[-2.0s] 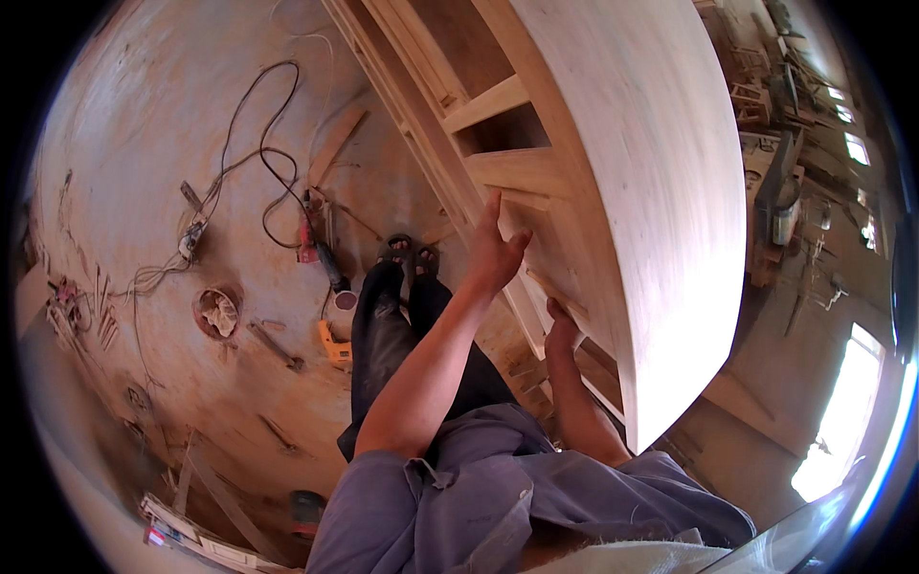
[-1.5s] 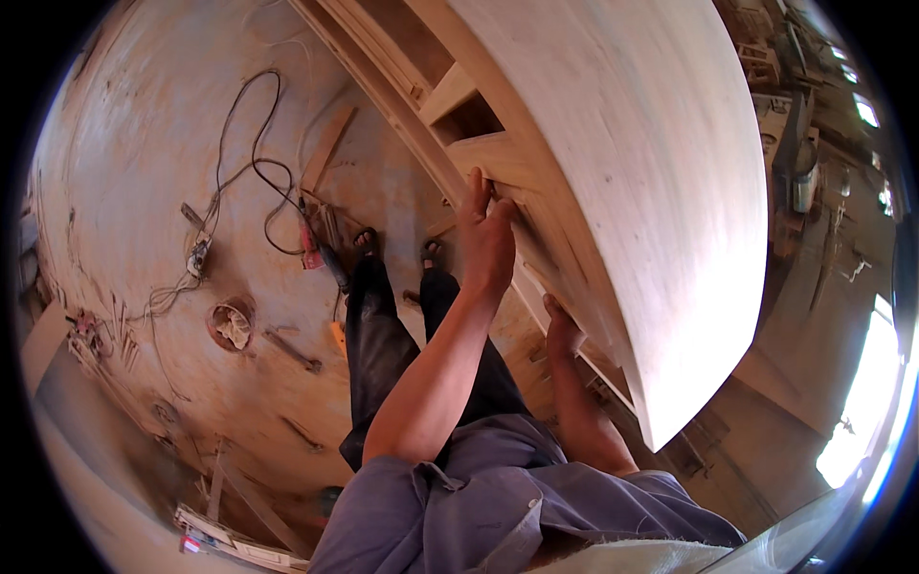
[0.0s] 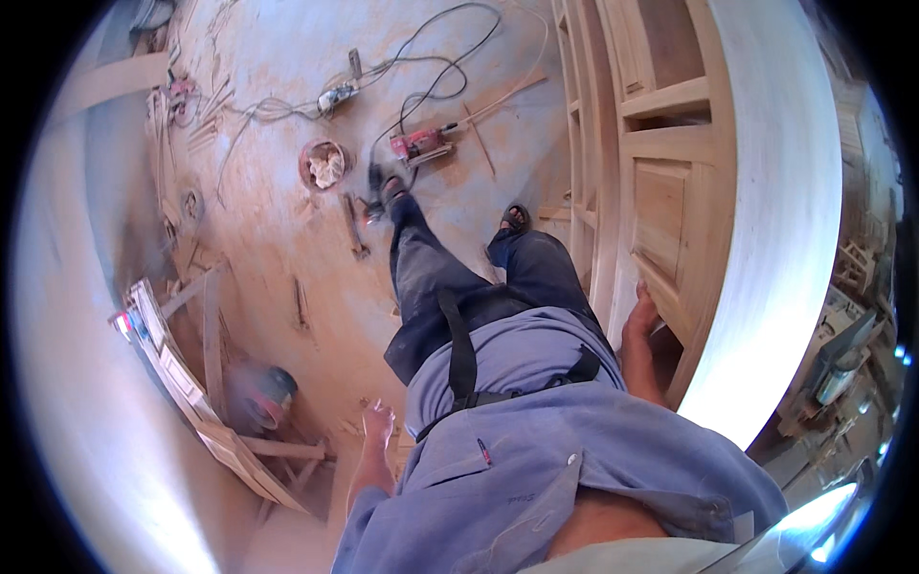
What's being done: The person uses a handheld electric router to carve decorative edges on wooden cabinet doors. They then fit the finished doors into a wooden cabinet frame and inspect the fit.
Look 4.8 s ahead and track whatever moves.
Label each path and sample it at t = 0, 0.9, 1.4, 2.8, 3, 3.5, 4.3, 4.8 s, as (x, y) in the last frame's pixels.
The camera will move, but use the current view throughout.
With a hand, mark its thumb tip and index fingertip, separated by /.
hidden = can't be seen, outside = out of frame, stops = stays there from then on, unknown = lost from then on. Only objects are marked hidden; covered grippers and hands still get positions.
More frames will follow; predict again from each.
wooden raised-panel cabinet door: (665, 222) (658, 225) (649, 224) (686, 209) (684, 227) (676, 218) (638, 174) (519, 54)
left hand: (388, 405)/(380, 395) (636, 164)/(630, 129) (682, 196)/(670, 154) (680, 203)/(673, 164) (530, 200)/(531, 181) (329, 219)/(322, 205) (358, 128)/(352, 108) (345, 122)/(337, 120)
right hand: (641, 278)/(644, 280) (622, 297)/(634, 304) (582, 303)/(593, 304) (652, 289)/(661, 294) (656, 309)/(667, 308) (674, 314)/(689, 310) (619, 266)/(649, 249) (538, 78)/(557, 81)

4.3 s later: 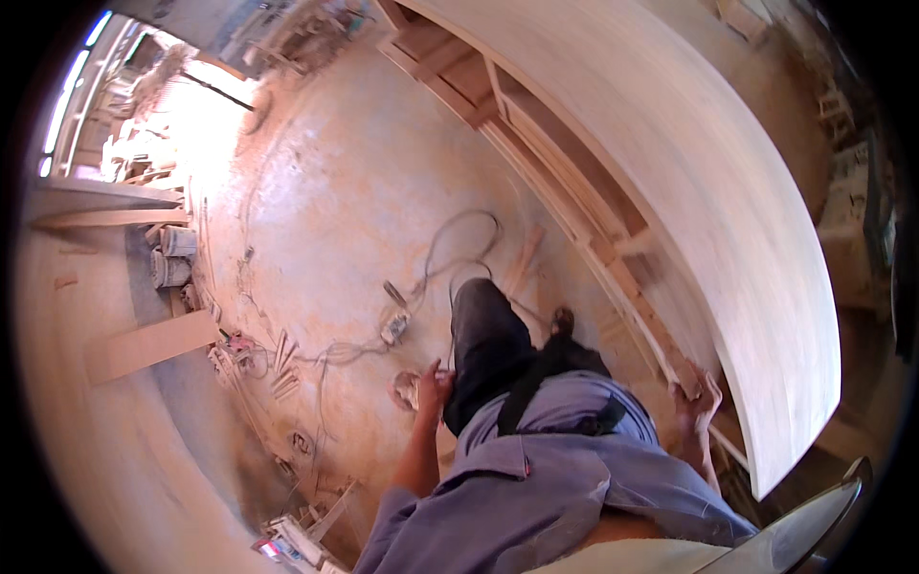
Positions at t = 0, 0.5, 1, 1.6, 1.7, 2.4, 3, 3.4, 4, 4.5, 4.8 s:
wooden raised-panel cabinet door: (661, 316) (541, 280) (283, 124) (286, 98) (289, 90) (321, 10) outside outside outside outside outside
left hand: (454, 375)/(440, 360) (434, 365)/(424, 362) (328, 199)/(345, 197) (305, 133)/(319, 121) (308, 127)/(323, 117) (310, 45)/(317, 48) (339, 12)/(348, 20) (358, 4)/(365, 13) (365, 8)/(369, 10) (375, 22)/(378, 26) (371, 20)/(375, 24)
right hand: (678, 386)/(691, 363) (564, 296)/(577, 290) (309, 113)/(325, 98) (260, 65)/(270, 56) (260, 59)/(270, 50) outside outside outside outside outside outside

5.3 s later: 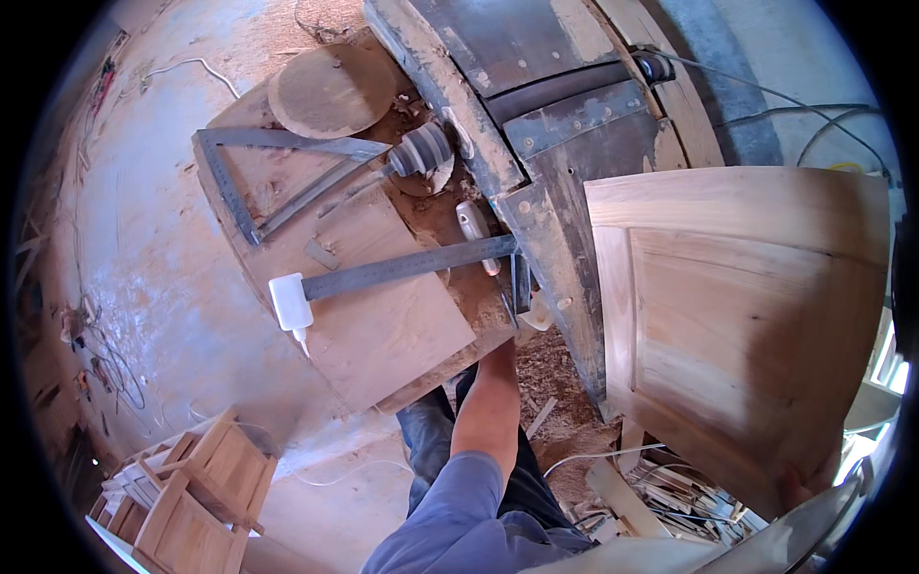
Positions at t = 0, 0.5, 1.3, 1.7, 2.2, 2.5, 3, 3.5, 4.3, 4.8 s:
wooden raised-panel cabinet door: (729, 323) (693, 290) (672, 226) (674, 214) (663, 158) (640, 89) outside (668, 247) (668, 217) (662, 198)
left hand: (496, 298)/(494, 293) (518, 361)/(511, 349) (650, 342)/(652, 309) (644, 339)/(656, 315) (660, 293)/(646, 260) (645, 238)/(638, 182) (594, 141)/(581, 64) (647, 354)/(648, 321) (651, 337)/(651, 301) (655, 329)/(651, 298)
right hand: (788, 472)/(828, 408) (755, 408)/(789, 352) (767, 359)/(812, 260) (778, 369)/(818, 267) (794, 300)/(827, 183) (795, 185)/(799, 60) (741, 38)/outside (761, 386)/(802, 284) (772, 354)/(816, 246) (779, 346)/(819, 233)

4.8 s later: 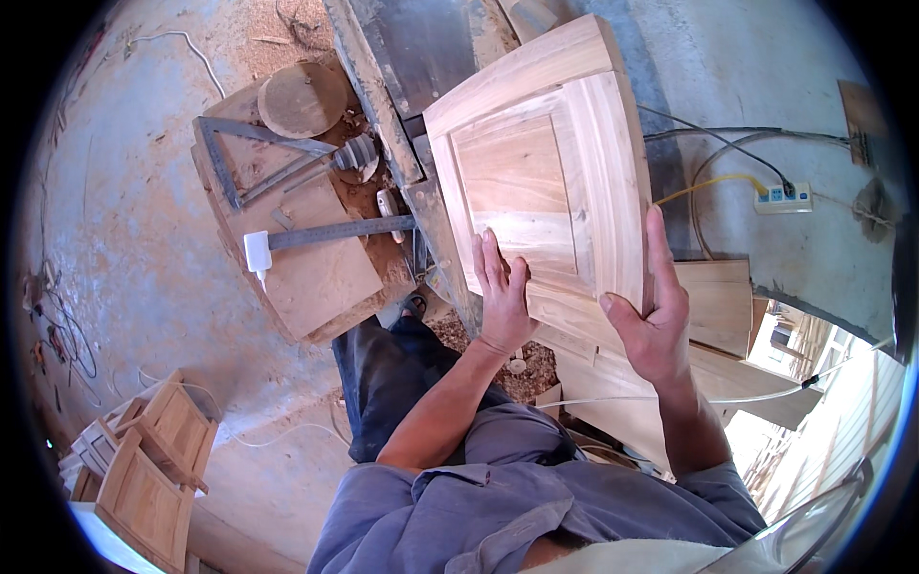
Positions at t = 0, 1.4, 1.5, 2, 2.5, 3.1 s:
wooden raised-panel cabinet door: (528, 187) (503, 45) (481, 37) (399, 171) (452, 204) (431, 153)
left hand: (534, 294)/(525, 265) (485, 163)/(469, 87) (449, 113)/(424, 5) (349, 151)/(315, 105) (532, 246)/(471, 163) (471, 103)/(408, 46)
right hand: (616, 296)/(653, 211) (579, 67)/outside (570, 98)/(589, 2) (474, 208)/(531, 120) (430, 310)/(475, 271) (412, 279)/(460, 228)

